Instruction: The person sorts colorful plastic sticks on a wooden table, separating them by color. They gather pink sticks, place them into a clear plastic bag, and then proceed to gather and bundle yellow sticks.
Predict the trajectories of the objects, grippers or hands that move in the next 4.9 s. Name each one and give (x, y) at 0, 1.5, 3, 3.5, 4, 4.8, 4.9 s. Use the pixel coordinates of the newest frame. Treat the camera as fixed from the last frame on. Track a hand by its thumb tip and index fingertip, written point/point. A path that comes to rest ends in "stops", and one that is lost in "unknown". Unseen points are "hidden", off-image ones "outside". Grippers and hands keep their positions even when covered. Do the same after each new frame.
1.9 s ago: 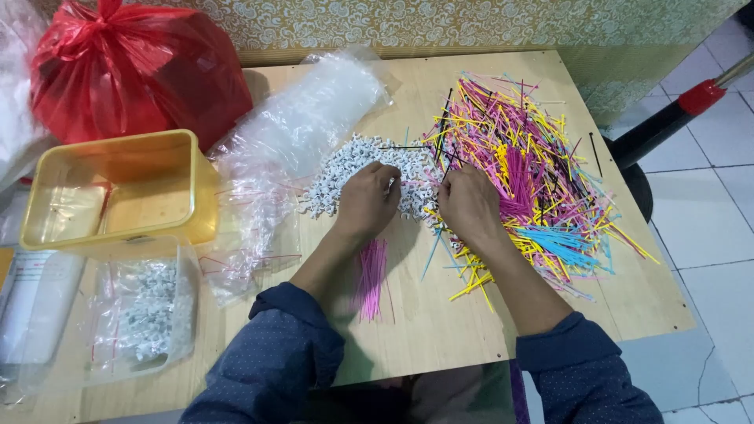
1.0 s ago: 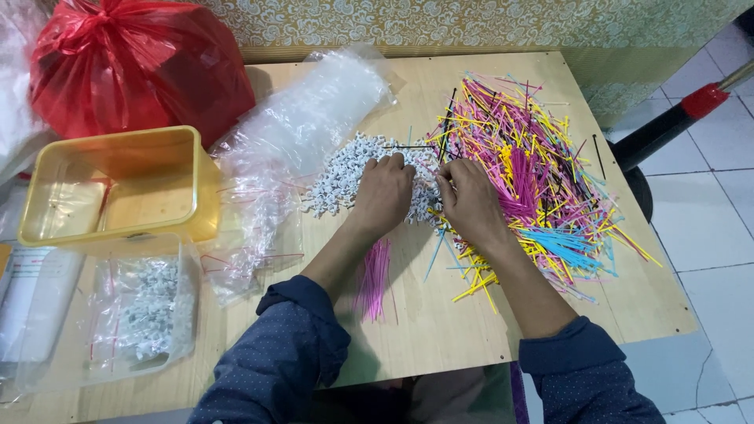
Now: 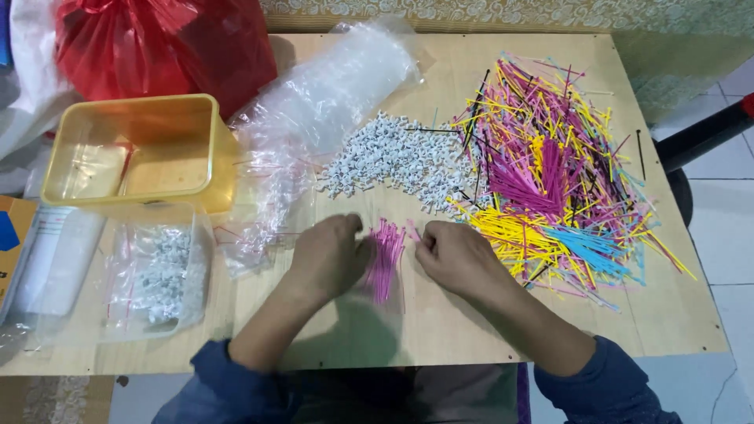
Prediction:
few loose pink sticks: hidden hidden hidden hidden (519, 175) (524, 160) (525, 159)
left hand: (371, 249)/(361, 238) (416, 191)/(417, 186) (388, 215)/(385, 213) (492, 169)/(503, 155) (504, 160)/(510, 157) (523, 164)/(526, 150) (524, 158)/(528, 149)
right hand: (421, 242)/(430, 256) (472, 188)/(465, 183) (514, 179)/(508, 176) (531, 182)/(534, 183) (523, 180)/(526, 186) (533, 170)/(528, 170) (533, 171)/(528, 171)

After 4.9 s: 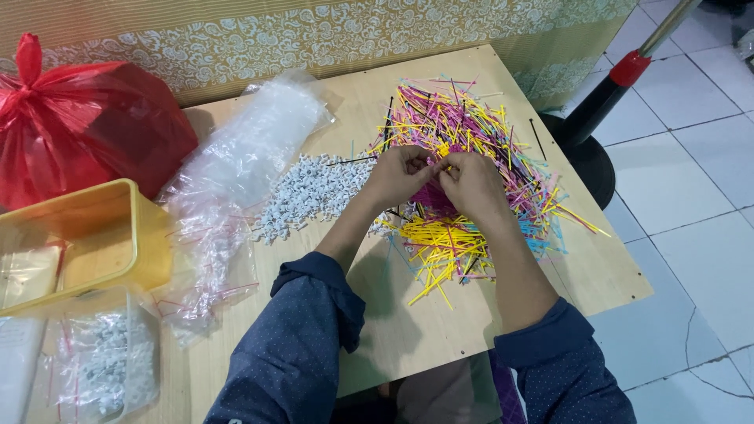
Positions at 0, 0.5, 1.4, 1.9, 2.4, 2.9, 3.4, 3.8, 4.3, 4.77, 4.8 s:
few loose pink sticks: (432, 168) (442, 178) (371, 272) (355, 292) hidden hidden hidden hidden hidden hidden hidden
left hand: (430, 168)/(433, 159) (410, 157)/(415, 155) (344, 240)/(337, 235) (315, 293)/(319, 286) (360, 325)/(302, 258) (344, 351)/(318, 241) (341, 305)/(311, 241) (277, 209)/(257, 198) (294, 148)/(276, 138) (281, 143)/(273, 138) (281, 143)/(272, 137)
right hand: (442, 177)/(439, 178) (446, 177)/(444, 176) (361, 264)/(358, 272) (352, 280)/(357, 285) (351, 277)/(348, 280) (353, 288)/(342, 260) (350, 277)/(335, 251) (344, 252)/(335, 244) stops

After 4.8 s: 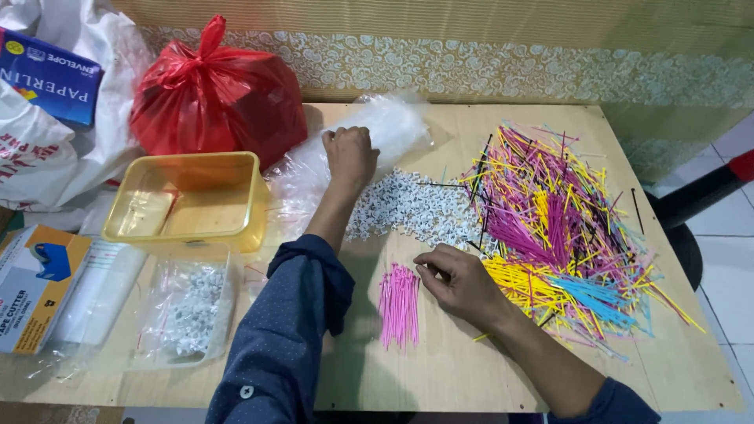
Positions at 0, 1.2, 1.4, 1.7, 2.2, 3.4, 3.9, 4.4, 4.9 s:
bundle of pink sticks: (399, 305) (399, 305) (399, 305) (399, 305) (391, 301) (396, 301) (402, 290) (405, 288) (405, 283)
clear plastic bag: hidden (407, 221) (403, 235) (398, 228) (378, 220) (377, 225) (377, 220) stops
left hand: (373, 152)/(366, 145) (374, 185)/(383, 180) (371, 224)/(395, 207) (392, 268)/(398, 266) (374, 257)/(371, 257) (370, 262)/(377, 257) (379, 259)/(385, 256) (378, 257)/(382, 255) (385, 263)/(390, 260)
right hand: (420, 269)/(413, 265) (439, 240)/(437, 244) (426, 249)/(424, 251) (420, 249)/(417, 246) (382, 302)/(423, 289) (409, 304)/(407, 301) (412, 287)/(411, 285) (407, 282)/(405, 286) (405, 275)/(403, 281)

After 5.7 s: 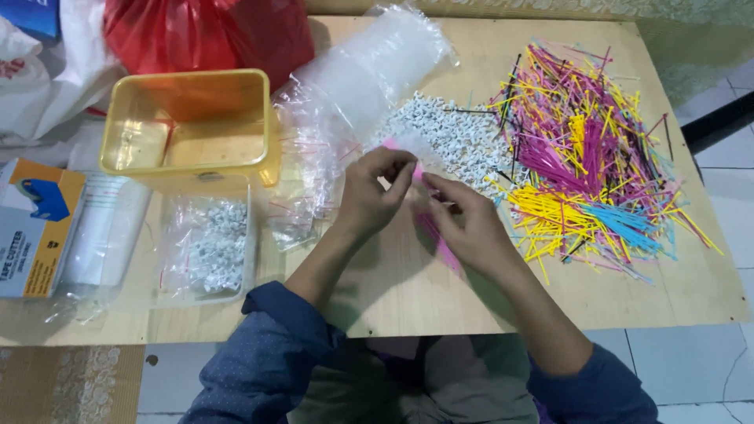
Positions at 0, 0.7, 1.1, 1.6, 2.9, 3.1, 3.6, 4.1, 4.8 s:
bundle of pink sticks: (419, 179) (408, 171) (404, 175) (396, 156) (403, 175) (404, 177) (396, 158) (408, 180) (406, 178)
clear plastic bag: (409, 159) (408, 167) (410, 174) (402, 155) (408, 174) (410, 176) (402, 157) (415, 176) (409, 175)
left hand: (412, 169)/(415, 164) (399, 163)/(403, 162) (407, 181)/(414, 177) (412, 180)/(417, 177) (405, 178)/(412, 171) (409, 181)/(414, 175) stops
right hand: (431, 204)/(425, 177) (441, 236)/(443, 233) (459, 234)/(463, 233) (420, 187)/(421, 176) (445, 228)/(446, 227) (449, 214)/(450, 211) (428, 196)/(420, 173) (422, 240)/(425, 231) (415, 308)/(438, 269)

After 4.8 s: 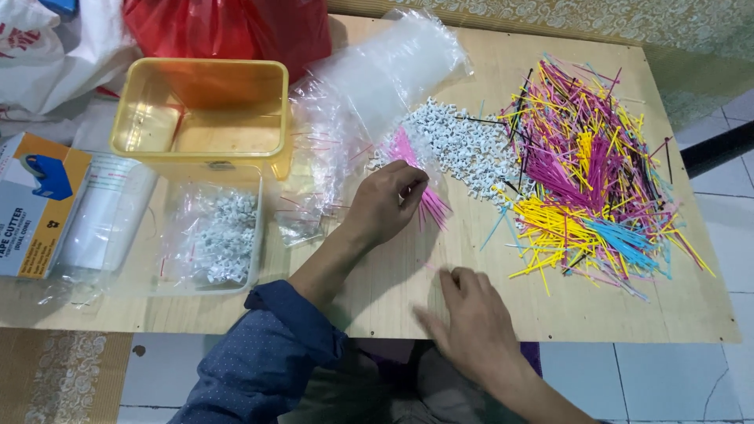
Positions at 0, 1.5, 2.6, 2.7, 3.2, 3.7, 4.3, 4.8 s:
bundle of pink sticks: (417, 179) (414, 170) (462, 148) (467, 164) (427, 234) (426, 226) (432, 228) (440, 225)
clear plastic bag: (421, 177) (416, 166) (476, 105) (489, 116) (465, 266) (456, 266) (456, 269) (459, 273)
left hand: (422, 185)/(426, 182) (425, 204)/(429, 202) (450, 67)/(465, 80) (486, 60)/(502, 69) (415, 237)/(419, 229) (434, 245)/(429, 229) (411, 235)/(436, 205) (437, 236)/(432, 190)
right hand: (417, 309)/(442, 271) (435, 211)/(436, 202) (524, 100)/(501, 95) (540, 103)/(524, 109) (506, 285)/(509, 281) (491, 303)/(489, 295) (499, 304)/(490, 284) (510, 332)/(515, 323)

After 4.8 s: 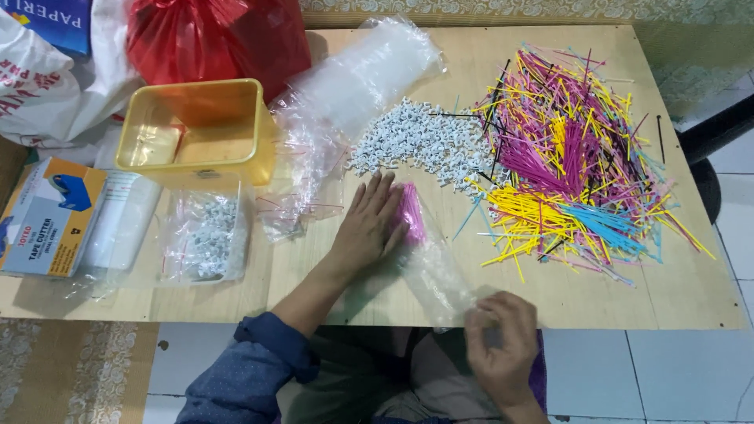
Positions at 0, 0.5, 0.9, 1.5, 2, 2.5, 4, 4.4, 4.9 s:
bundle of pink sticks: (411, 214) (410, 205) (400, 207) (406, 251) (398, 261) (366, 203) (215, 150) stops
clear plastic bag: (431, 259) (418, 247) (412, 254) (417, 299) (402, 261) (370, 201) (216, 148) stops
bunch of yellow sticks: (528, 210) (528, 210) (528, 210) (528, 210) (528, 210) (528, 210) (528, 210) (514, 204) (505, 203)
left hand: (408, 225)/(402, 182) (418, 234)/(419, 184) (422, 304)/(416, 234) (392, 336)/(411, 308) (383, 285)/(353, 234) (337, 239)/(301, 185) (477, 244)/(481, 223) (489, 210)/(499, 189) (488, 207)/(499, 187)
right hand: (473, 313)/(478, 304) (419, 335)/(415, 302) (442, 303)/(458, 243) (466, 370)/(426, 319) (385, 327)/(393, 257) (395, 194)/(386, 206) (530, 257)/(531, 247) (530, 221)/(524, 201) (514, 219)/(507, 191)

